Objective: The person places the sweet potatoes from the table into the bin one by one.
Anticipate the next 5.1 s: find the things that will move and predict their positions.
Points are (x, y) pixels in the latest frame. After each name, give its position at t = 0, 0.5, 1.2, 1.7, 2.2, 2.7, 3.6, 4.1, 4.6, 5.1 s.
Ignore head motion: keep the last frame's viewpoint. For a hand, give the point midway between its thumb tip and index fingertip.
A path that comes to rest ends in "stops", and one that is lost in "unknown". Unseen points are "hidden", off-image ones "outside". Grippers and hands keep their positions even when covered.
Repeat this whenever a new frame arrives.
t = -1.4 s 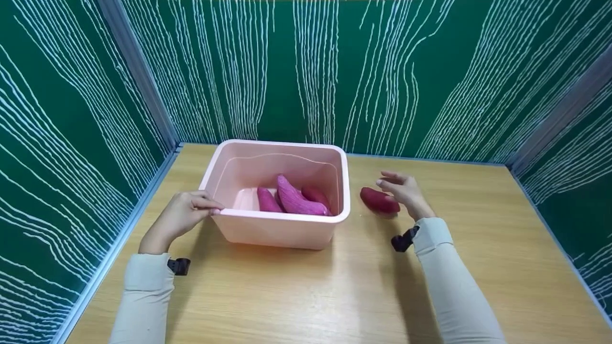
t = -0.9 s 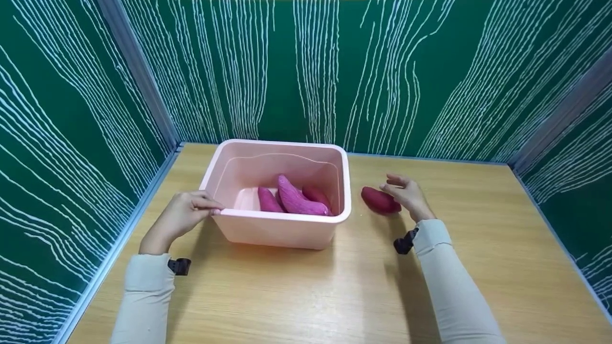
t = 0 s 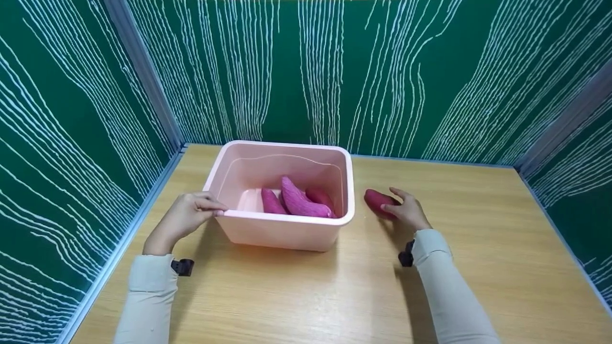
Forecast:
dark red sweet potato: (382, 204) (381, 204) (380, 205) (381, 205) (381, 204) (384, 203) (383, 194) (381, 181) (377, 169) (369, 162)
right hand: (399, 195) (395, 201) (395, 203) (395, 203) (396, 202) (398, 200) (396, 188) (396, 176) (390, 164) (381, 157)

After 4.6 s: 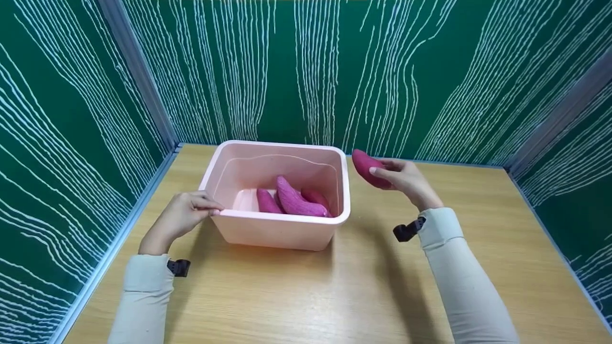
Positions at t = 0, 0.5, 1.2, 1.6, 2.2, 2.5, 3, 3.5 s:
dark red sweet potato: (372, 169) (364, 161) (342, 157) (324, 155) (304, 159) (301, 161) (302, 163) (317, 186)
right hand: (385, 164) (376, 157) (352, 152) (336, 152) (315, 155) (313, 158) stops

